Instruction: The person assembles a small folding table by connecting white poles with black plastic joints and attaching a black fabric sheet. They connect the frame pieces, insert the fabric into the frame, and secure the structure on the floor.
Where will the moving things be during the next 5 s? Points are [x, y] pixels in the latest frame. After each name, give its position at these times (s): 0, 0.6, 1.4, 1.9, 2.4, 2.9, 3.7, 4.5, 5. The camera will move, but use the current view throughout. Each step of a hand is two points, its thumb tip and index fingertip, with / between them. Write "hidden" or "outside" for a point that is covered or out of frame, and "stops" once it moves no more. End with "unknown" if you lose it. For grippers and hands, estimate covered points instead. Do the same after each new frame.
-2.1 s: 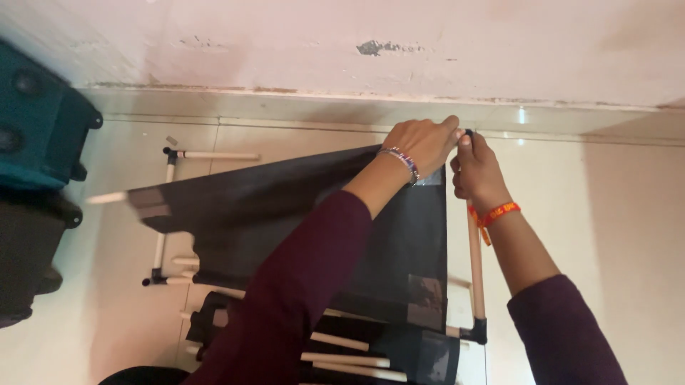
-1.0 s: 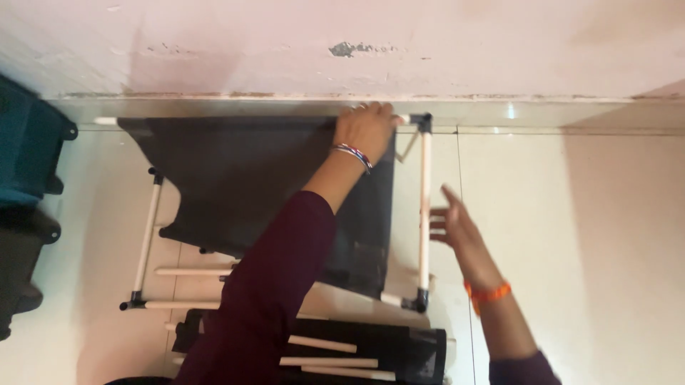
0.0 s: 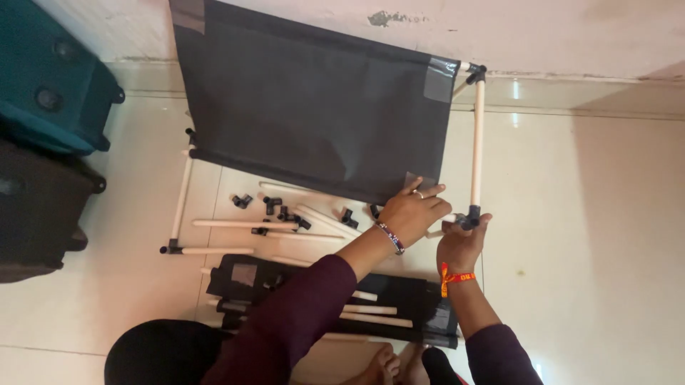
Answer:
black fabric sheet on poles: [316, 112] [305, 124] [272, 104] [307, 125] [319, 146] [339, 152] [360, 153] stops
white pole end frame with black joints: [477, 144] [467, 130] [360, 109] [360, 109] [360, 109] [360, 109] hidden hidden hidden
white pole end frame with black joints: [182, 196] [182, 196] [194, 169] [109, 155] [126, 140] [135, 134] [151, 141] [141, 140] [159, 143]
left hand: [432, 215]/[440, 211] [325, 213]/[319, 175] [198, 218]/[188, 210] [88, 205]/[81, 200] [116, 198]/[107, 190] [131, 195]/[117, 184] [142, 206]/[138, 180] [139, 202]/[135, 171] [156, 210]/[154, 177]
right hand: [491, 217]/[467, 218] [492, 209]/[466, 208] [354, 248]/[349, 220] [209, 197]/[194, 180] [219, 207]/[220, 198] [184, 96]/[193, 77] [215, 67]/[222, 67] [220, 72]/[228, 73] [223, 70]/[223, 65]

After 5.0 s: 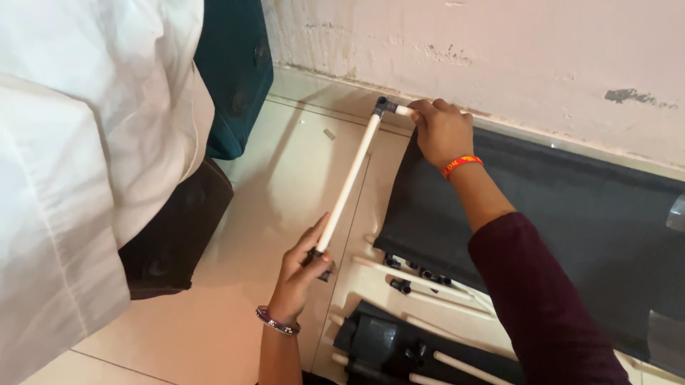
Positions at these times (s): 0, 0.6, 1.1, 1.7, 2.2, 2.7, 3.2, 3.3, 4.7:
black fabric sheet on poles: [546, 241] [543, 231] [546, 229] [556, 233] [550, 231] [553, 229] [553, 241] [548, 235] [573, 276]
white pole end frame with black joints: [349, 182] [364, 181] [367, 177] [402, 107] [403, 113] [403, 108] [382, 188] [377, 187] [382, 176]
left hand: [329, 256]/[326, 215] [350, 258]/[345, 215] [354, 252]/[344, 204] [398, 123]/[392, 95] [393, 129]/[388, 95] [403, 133]/[388, 84] [327, 265]/[340, 238] [351, 261]/[355, 244] [350, 249]/[360, 261]
right hand: [416, 113]/[413, 107] [395, 91]/[392, 95] [417, 105]/[419, 104] [427, 119]/[426, 112] [419, 109]/[418, 118] [419, 119]/[419, 98] [394, 244]/[385, 226] [390, 243]/[382, 225] [386, 289]/[389, 279]

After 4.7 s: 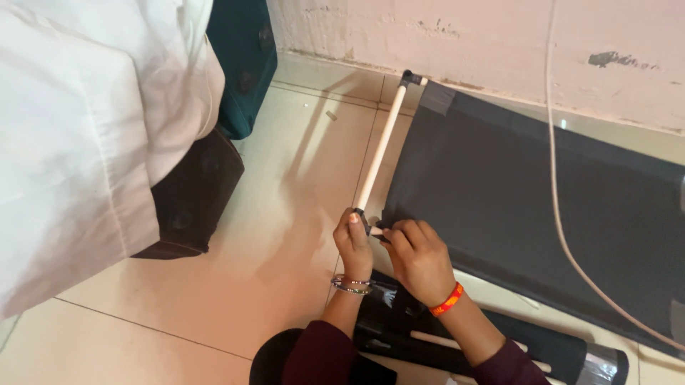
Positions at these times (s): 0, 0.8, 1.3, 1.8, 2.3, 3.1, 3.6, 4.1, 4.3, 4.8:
black fabric sheet on poles: [546, 209] [549, 217] [550, 216] [548, 217] [547, 215] [551, 211] [546, 202] [542, 197] [549, 201] [570, 208]
left hand: [354, 214]/[364, 228] [378, 225]/[373, 229] [376, 230]/[376, 229] [378, 229]/[379, 229] [374, 226]/[375, 226] [372, 213]/[377, 225] [380, 211]/[382, 218] [382, 210]/[385, 216] [377, 210]/[380, 215] [373, 209]/[381, 227]
right hand: [386, 243]/[388, 233] [413, 252]/[408, 236] [418, 254]/[417, 239] [435, 259]/[436, 247] [406, 261]/[413, 235] [380, 246]/[384, 226] [408, 251]/[401, 226] [399, 241]/[397, 219] [398, 245]/[402, 221] [396, 245]/[401, 226]

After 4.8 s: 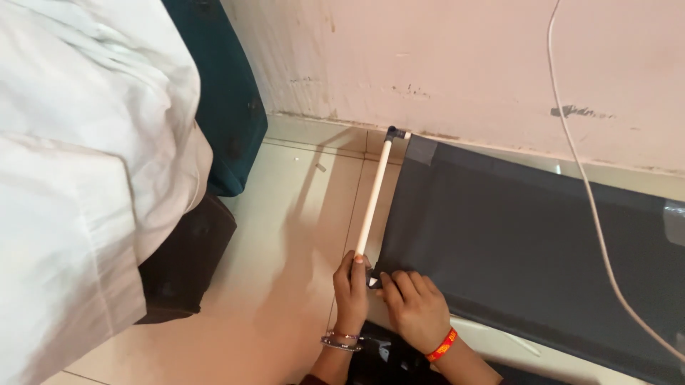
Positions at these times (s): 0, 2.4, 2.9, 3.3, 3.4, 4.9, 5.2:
black fabric sheet on poles: [535, 251] [501, 227] [513, 227] [500, 226] [501, 226] [499, 217] [502, 219]
white pole end frame with black joints: hidden [673, 184] outside outside outside outside outside
white pole end frame with black joints: [374, 197] [335, 196] [348, 195] [339, 197] [339, 197] [339, 183] [341, 177]
left hand: [357, 255]/[367, 272] [315, 251]/[330, 264] [324, 251]/[339, 263] [320, 252]/[334, 265] [320, 252]/[335, 265] [336, 259]/[332, 248] [342, 258]/[335, 255]

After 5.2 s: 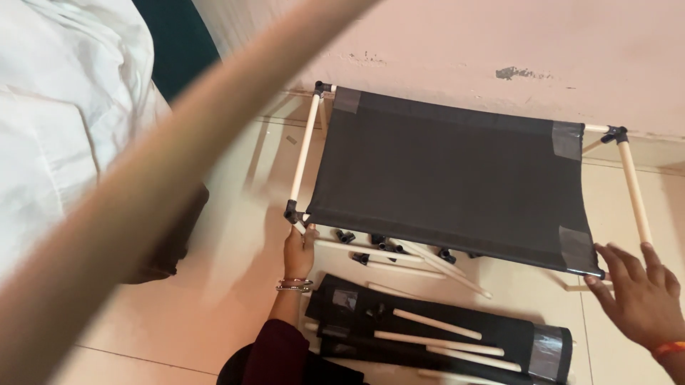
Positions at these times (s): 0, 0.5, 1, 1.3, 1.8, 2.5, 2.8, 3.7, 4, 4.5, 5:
black plastic joint: hidden hidden hidden hidden hidden [480, 289] [482, 288] [498, 295] [498, 298] [490, 306] [496, 310]
black plastic joint: [446, 256] [446, 256] [446, 256] [452, 268] [466, 285] [465, 275] stops
bunch of black plastic joints: [375, 242] [375, 242] [407, 255] [405, 268] [391, 271] [386, 271] [387, 272] [395, 274] stops
long white pole: [367, 250] [367, 250] [395, 268] [401, 281] [392, 285] [384, 285] stops
long white pole: [449, 271] [449, 271] [469, 264] [471, 273] [487, 294] [509, 302] stops
left hand: [313, 226]/[308, 224] [363, 257]/[346, 238] [409, 265]/[395, 240] [410, 237]/[386, 221] [410, 277]/[396, 260] [412, 309]/[428, 294] [412, 306]/[424, 295] [434, 283]/[437, 278] [435, 287]/[439, 284] [434, 295]/[450, 285] [439, 297]/[458, 290]
right hand: [588, 279]/[603, 249] [513, 325]/[518, 289] [456, 269]/[465, 246] [448, 282]/[450, 254] [467, 291]/[461, 267] [483, 309]/[479, 290] [482, 309]/[478, 290] [491, 303]/[501, 294] [490, 303]/[499, 295] [482, 312]/[489, 302] [505, 306]/[489, 300]

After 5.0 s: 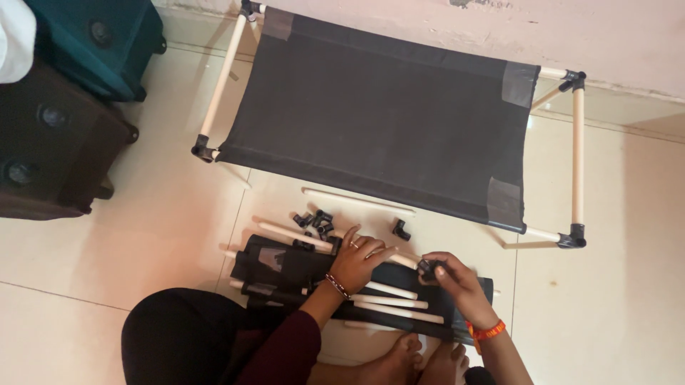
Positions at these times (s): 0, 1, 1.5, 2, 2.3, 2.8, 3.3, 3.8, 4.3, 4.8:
short white pole: [385, 253] [380, 270] [391, 283] [387, 292] [371, 281] [403, 310] [658, 275] [652, 256] [648, 253] [642, 248]
black plastic joint: [429, 269] [467, 269] [462, 280] [454, 300] [441, 280] [452, 315] outside outside outside outside
left hand: [375, 255]/[395, 249] [383, 275]/[406, 258] [389, 289]/[414, 273] [390, 301]/[415, 284] [378, 286]/[400, 268] [409, 319]/[412, 307] [402, 262]/[408, 227] [400, 221]/[411, 196] [397, 217]/[412, 197] [396, 216]/[412, 196]
right hand: [437, 266]/[424, 259] [477, 276]/[475, 254] [457, 287]/[464, 264] [448, 298]/[460, 280] [431, 280]/[437, 272] [426, 316]/[423, 306] outside outside [683, 245]/outside [674, 227]/[667, 231]

